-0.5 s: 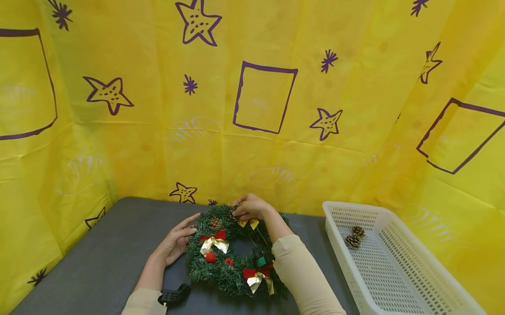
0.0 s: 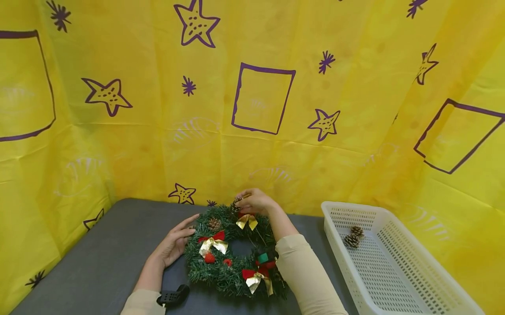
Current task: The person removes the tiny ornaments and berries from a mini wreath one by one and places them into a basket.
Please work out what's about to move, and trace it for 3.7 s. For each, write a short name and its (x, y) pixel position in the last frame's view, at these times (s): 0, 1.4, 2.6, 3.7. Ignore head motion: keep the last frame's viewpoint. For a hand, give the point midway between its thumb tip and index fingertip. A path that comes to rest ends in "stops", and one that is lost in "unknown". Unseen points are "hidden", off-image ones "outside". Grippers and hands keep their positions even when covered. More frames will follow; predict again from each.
small white-tipped pine cone: (238, 204) (262, 193) (299, 190) (331, 192)
right hand: (232, 202) (262, 188) (301, 185) (333, 187)

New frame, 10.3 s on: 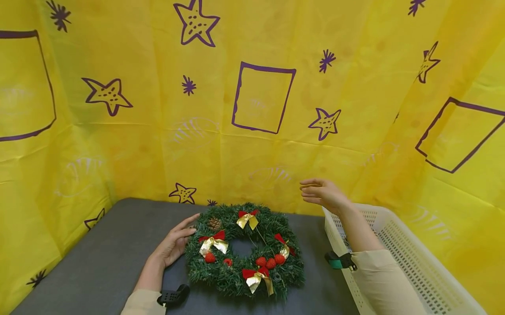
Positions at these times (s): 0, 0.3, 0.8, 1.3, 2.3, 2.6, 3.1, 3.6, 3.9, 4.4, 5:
small brown pine cone: (215, 224) (215, 224) (215, 224) (215, 224) (215, 224) (215, 224) (216, 223) (216, 223) (216, 222) (215, 217) (219, 208)
right hand: (300, 187) (290, 186) (269, 187) (247, 192) (212, 207) (209, 214) (210, 220) (209, 220) (209, 219) (210, 213) (216, 204)

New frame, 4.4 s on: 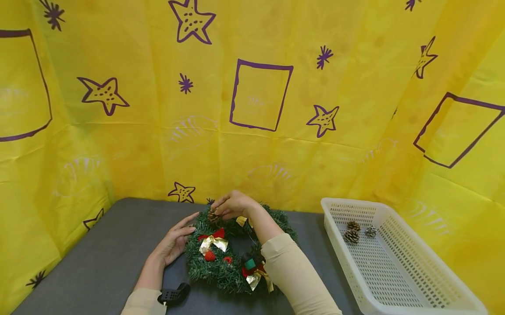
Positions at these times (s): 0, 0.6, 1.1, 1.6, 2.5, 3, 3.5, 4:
small brown pine cone: (214, 216) (218, 207) (227, 201) (240, 199) (269, 198) (288, 196) (305, 198) (322, 200)
right hand: (209, 212) (214, 203) (225, 197) (238, 195) (269, 193) (288, 191) (306, 193) (322, 195)

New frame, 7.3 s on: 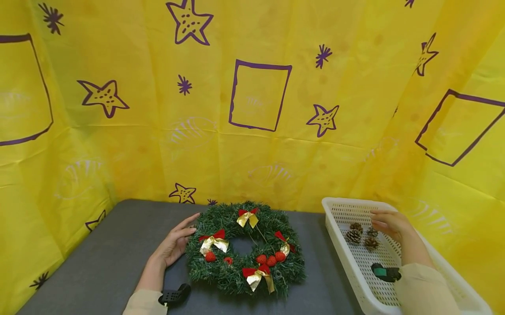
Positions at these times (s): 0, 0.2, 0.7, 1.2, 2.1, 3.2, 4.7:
right hand: (371, 216) (370, 211) (365, 192) (344, 184) (314, 211) (285, 236) (276, 261)

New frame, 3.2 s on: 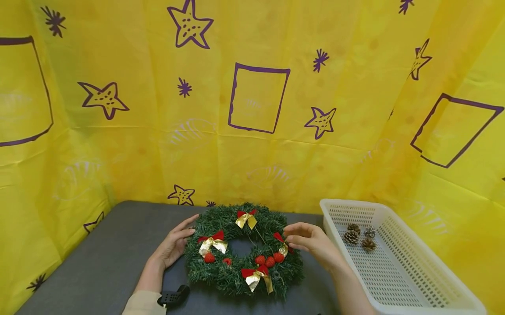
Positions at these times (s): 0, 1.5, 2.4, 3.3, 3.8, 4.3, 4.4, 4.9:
red berry ornament: (279, 257) (279, 258) (281, 251) (289, 237) (300, 230) (311, 224) (314, 224) (329, 219)
right hand: (284, 236) (274, 262) (277, 251) (287, 237) (297, 229) (309, 225) (313, 224) (328, 218)

